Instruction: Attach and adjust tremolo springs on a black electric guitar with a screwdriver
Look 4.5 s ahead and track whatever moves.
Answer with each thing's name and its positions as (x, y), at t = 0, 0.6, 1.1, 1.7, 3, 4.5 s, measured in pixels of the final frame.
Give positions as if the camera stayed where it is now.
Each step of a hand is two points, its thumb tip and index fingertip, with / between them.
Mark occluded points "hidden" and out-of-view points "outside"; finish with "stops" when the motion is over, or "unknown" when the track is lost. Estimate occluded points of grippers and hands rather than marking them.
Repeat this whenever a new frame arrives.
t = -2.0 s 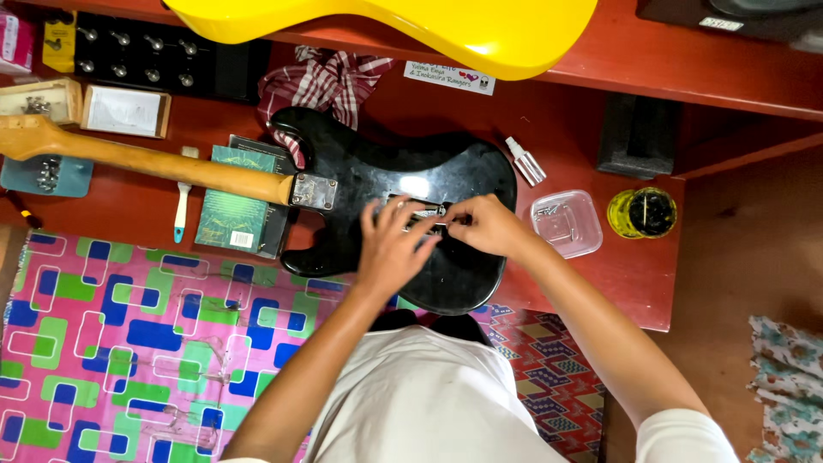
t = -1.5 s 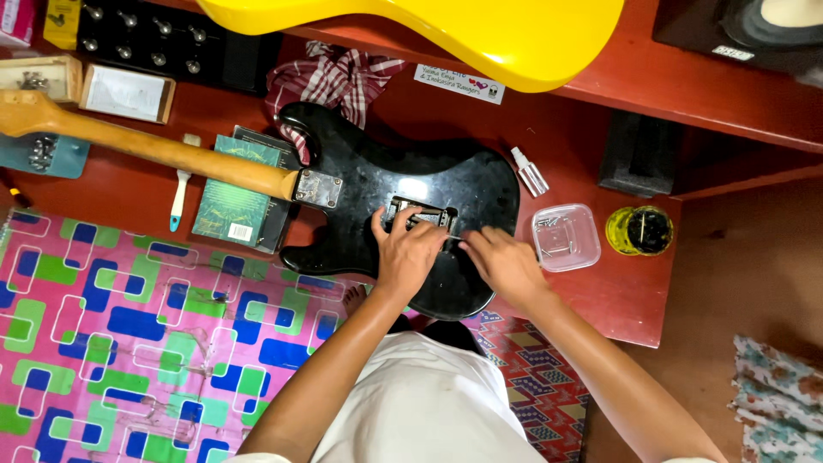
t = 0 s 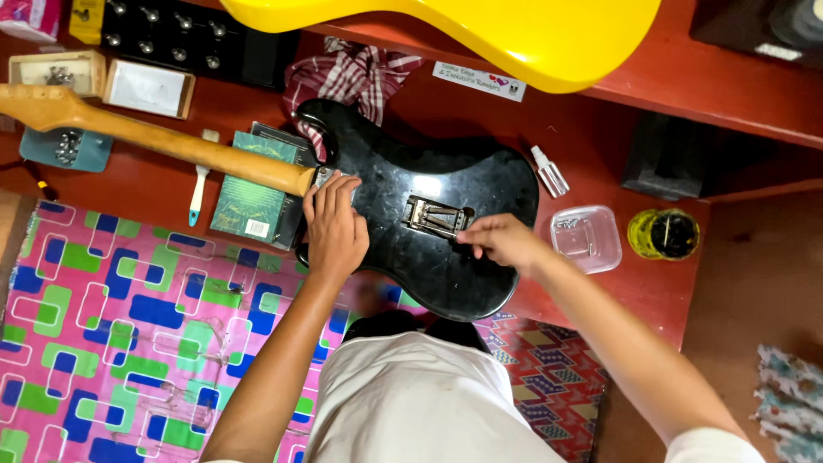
red-handled screwdriver: (458, 235) (459, 234) (453, 232) (455, 239) (470, 216) (475, 221)
left hand: (352, 215)/(360, 185) (352, 217)/(360, 184) (353, 218)/(359, 184) (428, 225)/(436, 220) (362, 207)/(371, 182) (360, 207)/(371, 183)
right hand: (461, 236)/(461, 240) (462, 234)/(463, 235) (452, 238)/(452, 241) (463, 246)/(455, 237) (477, 227)/(471, 221) (475, 227)/(470, 217)

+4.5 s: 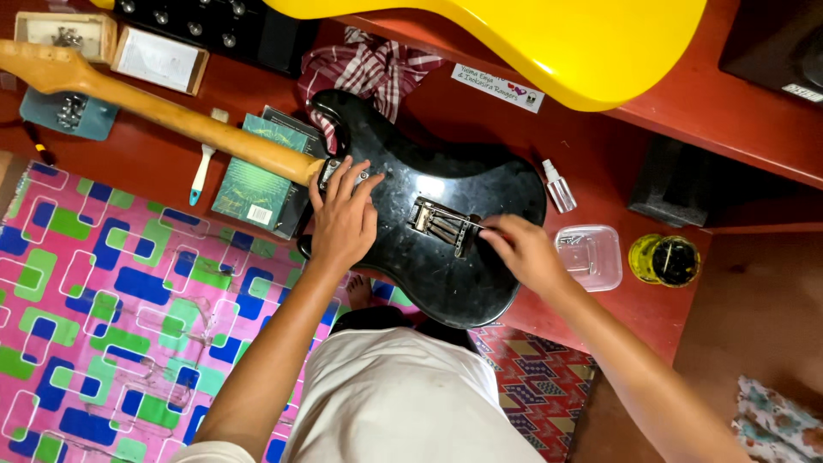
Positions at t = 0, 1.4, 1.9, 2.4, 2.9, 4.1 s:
red-handled screwdriver: (481, 228) (467, 216) (463, 218) (466, 222) (458, 235) (496, 263)
left hand: (367, 202)/(381, 179) (365, 202)/(379, 179) (364, 205)/(378, 182) (365, 205)/(378, 179) (432, 230)/(442, 213) (428, 230)/(427, 218)
right hand: (481, 234)/(477, 224) (478, 224)/(473, 223) (471, 228)/(477, 232) (461, 227)/(461, 227) (465, 247)/(459, 242) (500, 276)/(497, 261)

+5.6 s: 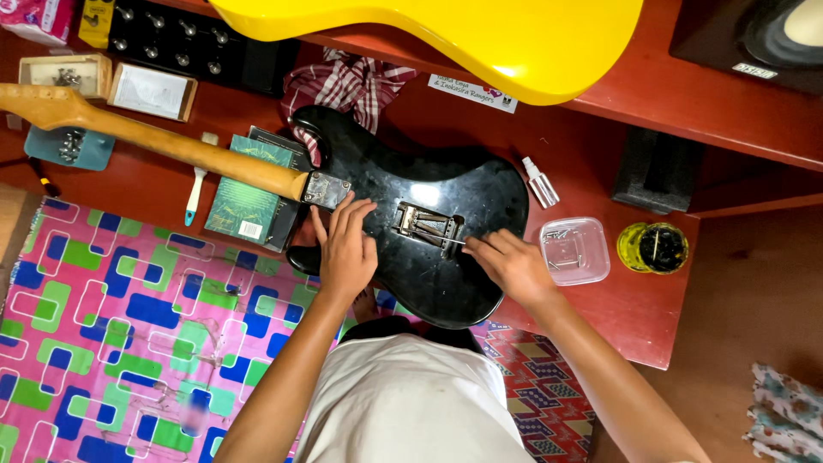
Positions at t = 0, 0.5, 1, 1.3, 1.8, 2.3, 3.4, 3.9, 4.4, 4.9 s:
red-handled screwdriver: (464, 243) (459, 247) (455, 240) (446, 241) (444, 240) (443, 239) (448, 227) (458, 222) (463, 224) (475, 226)
left hand: (363, 238)/(376, 207) (331, 243)/(342, 213) (335, 243)/(344, 212) (335, 244)/(344, 215) (335, 245)/(345, 215) (336, 243)/(346, 214) (414, 216)/(417, 209) (361, 197)/(370, 183) stops
right hand: (473, 248)/(468, 244) (463, 251)/(475, 260) (456, 244)/(458, 239) (451, 245)/(446, 241) (449, 242)/(456, 249) (452, 249)/(443, 243) (447, 237)/(441, 220) (464, 227)/(458, 221) (469, 229)/(463, 222) (477, 238)/(477, 224)

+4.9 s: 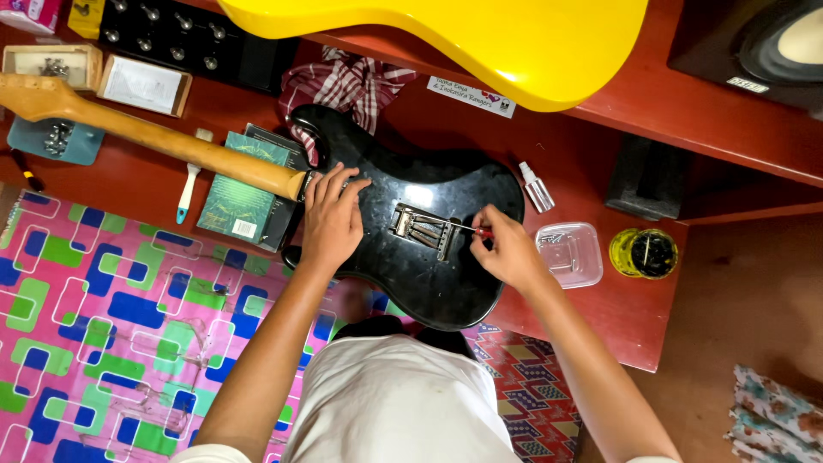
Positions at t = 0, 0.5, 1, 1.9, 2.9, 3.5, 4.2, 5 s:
red-handled screwdriver: (471, 229) (468, 229) (463, 223) (444, 223) (445, 226) (437, 219) (433, 218) (429, 216)
left hand: (355, 200)/(368, 184) (353, 198)/(368, 185) (353, 199)/(369, 184) (351, 202)/(363, 183) (361, 209)/(367, 181) (362, 210)/(372, 181) (361, 211)/(371, 182) (418, 215)/(415, 216)
right hand: (473, 241)/(473, 227) (464, 238)/(470, 220) (461, 221)/(469, 229) (442, 223)/(444, 229) (451, 232)/(446, 221) (441, 223)/(434, 223) (432, 222)/(430, 224) (430, 221)/(426, 221)

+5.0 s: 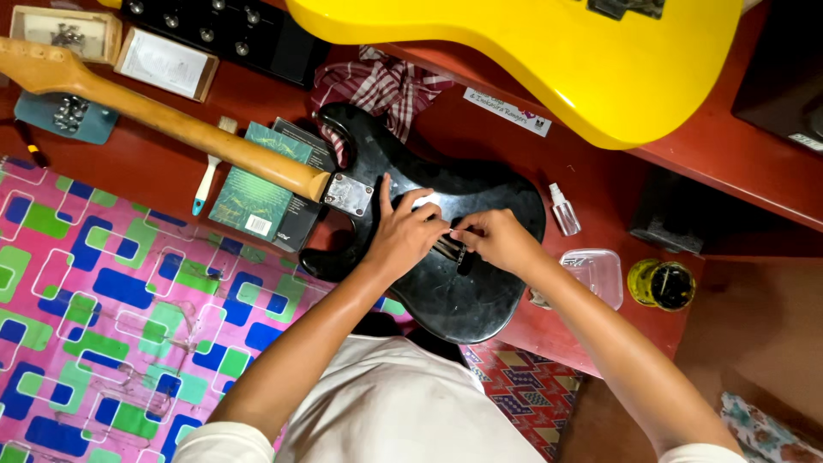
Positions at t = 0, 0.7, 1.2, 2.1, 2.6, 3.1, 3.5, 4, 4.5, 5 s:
red-handled screwdriver: (458, 231) (482, 239) (485, 234) (482, 240) (478, 263) stops
left hand: (448, 231)/(445, 230) (352, 206)/(350, 173) stops
right hand: (459, 236)/(454, 236) (495, 249)/(486, 239) (489, 249)/(486, 234) (486, 239)/(483, 246) (480, 264)/(473, 258) (487, 267)/(480, 261) (478, 265)/(472, 260) stops

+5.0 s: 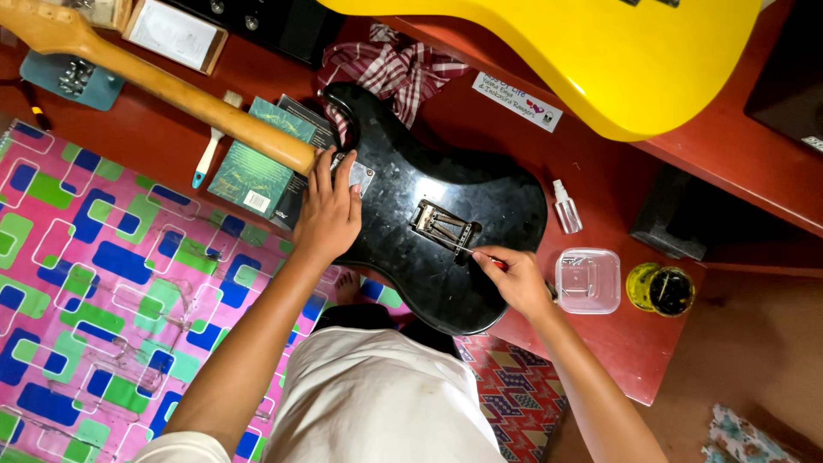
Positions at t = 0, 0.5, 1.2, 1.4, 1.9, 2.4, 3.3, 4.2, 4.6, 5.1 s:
red-handled screwdriver: (476, 253) (475, 251) (474, 253) (473, 253) (462, 254) (471, 258) (472, 256) (471, 259) (474, 256) (464, 241)
left hand: (355, 188)/(353, 154) (354, 187)/(353, 154) (413, 234)/(427, 209) (421, 241)/(427, 207) (425, 242)/(431, 213) (426, 243)/(426, 209) (425, 242)/(424, 210) (431, 248)/(419, 201) stops
right hand: (477, 256)/(470, 250) (478, 255)/(472, 250) (478, 257)/(474, 252) (478, 255)/(473, 252) (464, 259)/(460, 254) (474, 261)/(469, 257) (474, 261)/(471, 257) (473, 267)/(470, 257) (473, 263)/(469, 249) (467, 239)/(462, 236)

